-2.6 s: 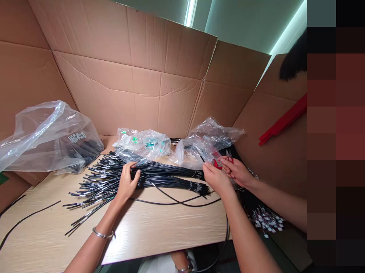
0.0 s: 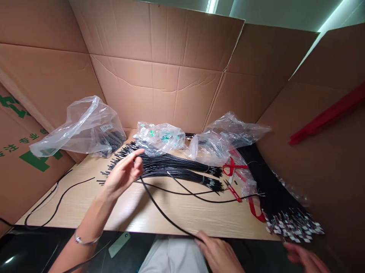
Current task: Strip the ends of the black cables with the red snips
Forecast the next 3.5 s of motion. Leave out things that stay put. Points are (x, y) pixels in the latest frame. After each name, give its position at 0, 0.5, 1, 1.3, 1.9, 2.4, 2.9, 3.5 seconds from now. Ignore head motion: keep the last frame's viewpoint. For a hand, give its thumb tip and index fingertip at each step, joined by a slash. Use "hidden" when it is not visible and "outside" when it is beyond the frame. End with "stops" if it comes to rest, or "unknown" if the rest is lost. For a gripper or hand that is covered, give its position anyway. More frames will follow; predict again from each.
red snips: (233, 191) (240, 187) (246, 178) (220, 194) (225, 178) (250, 171) (267, 169) (232, 151)
single black cable: (212, 202) (212, 202) (212, 202) (212, 202) (220, 188) (235, 176) (254, 169) (213, 161)
single black cable: (170, 221) (189, 193) (198, 198) (197, 199) (214, 195) (190, 164) hidden hidden
left hand: (138, 156)/(144, 151) (138, 172)/(139, 174) (143, 169)/(144, 171) (141, 168)/(144, 167) (172, 180)/(173, 171) (151, 151)/(152, 149) (137, 164)/(137, 160) (181, 152)/(184, 150)

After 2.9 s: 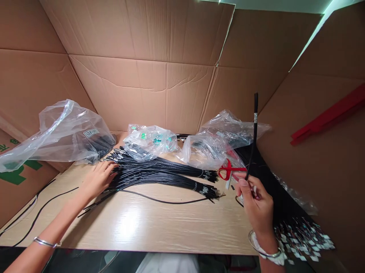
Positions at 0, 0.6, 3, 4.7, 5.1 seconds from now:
red snips: (254, 193) (203, 172) (167, 183) (159, 185) (157, 188)
single black cable: (246, 179) (198, 171) (205, 203) (202, 200) (202, 201)
clear plastic bag: (234, 130) (234, 130) (234, 130) (239, 122) (233, 121)
left hand: (119, 174)/(119, 169) (166, 160)/(171, 157) (122, 146)/(120, 147) (230, 110)/(232, 109) (219, 130)/(223, 123)
right hand: (240, 180)/(233, 176) (193, 170)/(191, 174) (164, 182)/(160, 182) (158, 186)/(160, 186) (156, 190)/(158, 188)

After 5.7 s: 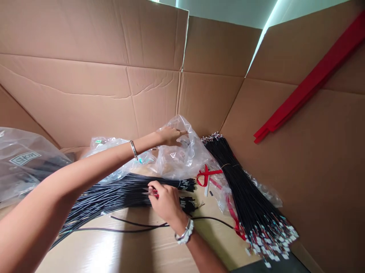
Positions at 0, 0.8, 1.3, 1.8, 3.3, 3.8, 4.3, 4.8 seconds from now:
clear plastic bag: (184, 144) (181, 151) (186, 141) (194, 140) (197, 136) (198, 138) (200, 145) (195, 142)
left hand: (182, 146)/(188, 134) (177, 154)/(194, 134) (186, 133)/(178, 115) unknown
right hand: (151, 190)/(147, 188) (193, 143)/(197, 129) (201, 128)/(199, 124) (208, 123)/(210, 125) (206, 118)/(211, 121) (206, 139)/(210, 123) (216, 139)/(219, 141) (212, 133)/(214, 140)

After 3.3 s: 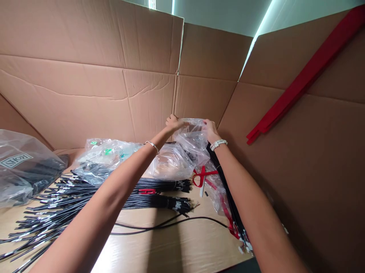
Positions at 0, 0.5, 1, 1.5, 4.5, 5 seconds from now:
clear plastic bag: (192, 138) (193, 140) (195, 147) (190, 143) (190, 152) (190, 149)
left hand: (189, 123)/(179, 119) (182, 135)/(180, 134) unknown
right hand: (201, 120)/(205, 124) (201, 140)/(204, 126) (210, 140)/(213, 143) (206, 135)/(208, 142) (195, 169)/(187, 165) (200, 159)/(195, 159)

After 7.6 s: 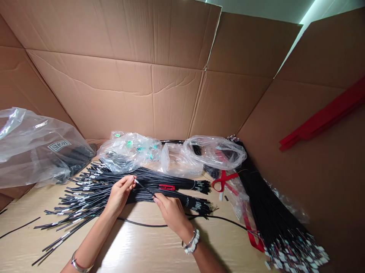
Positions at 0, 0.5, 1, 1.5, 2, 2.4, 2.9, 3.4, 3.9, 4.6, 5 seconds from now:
red snips: (166, 187) (166, 187) (166, 187) (166, 187) (164, 188) (165, 179) (161, 161) (164, 164) stops
single black cable: (193, 217) (193, 216) (186, 221) (180, 229) (161, 235) (148, 248) (132, 243) (133, 237) (141, 227) (146, 216) (145, 211)
left hand: (134, 177)/(135, 177) (134, 178)/(134, 177) (129, 178)/(132, 178) (136, 188)/(140, 190) (116, 179)/(121, 180) (122, 183)/(123, 188) (137, 186)/(131, 191) (137, 183)/(131, 189) (139, 175)/(139, 183) (133, 159)/(134, 161) (132, 157)/(133, 161)
right hand: (156, 198)/(153, 200) (156, 199)/(153, 200) (153, 200)/(149, 204) (150, 201)/(144, 208) (164, 187)/(162, 188) (159, 180)/(161, 182) (136, 165)/(140, 167) (136, 163)/(141, 169) (135, 165)/(140, 173) (134, 166)/(137, 174) (136, 163)/(139, 170)

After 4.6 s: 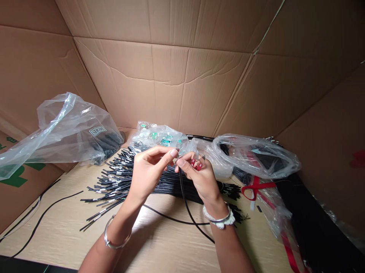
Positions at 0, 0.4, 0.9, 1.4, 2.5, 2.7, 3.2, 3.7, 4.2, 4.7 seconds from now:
red snips: (196, 162) (197, 161) (199, 158) (203, 156) (202, 155) (203, 154) (202, 154) (196, 157) (193, 162) (188, 163)
single black cable: (193, 218) (190, 212) (189, 214) (188, 219) (188, 218) (188, 218) (190, 216) (195, 209) stops
left hand: (179, 152)/(178, 155) (178, 150)/(177, 155) (178, 148)/(177, 151) (174, 149)/(176, 149) (176, 148)/(176, 151) (177, 151)/(178, 153) (169, 147)/(175, 154) (176, 151)/(173, 156) (156, 156)/(172, 164) (158, 157)/(174, 173)
right hand: (177, 160)/(178, 169) (178, 157)/(178, 165) (181, 153)/(179, 161) (182, 152)/(181, 158) (182, 152)/(179, 160) (184, 151)/(184, 161) (183, 150)/(182, 156) (177, 156)/(174, 165) (174, 166)/(171, 172) (175, 174)/(169, 176)

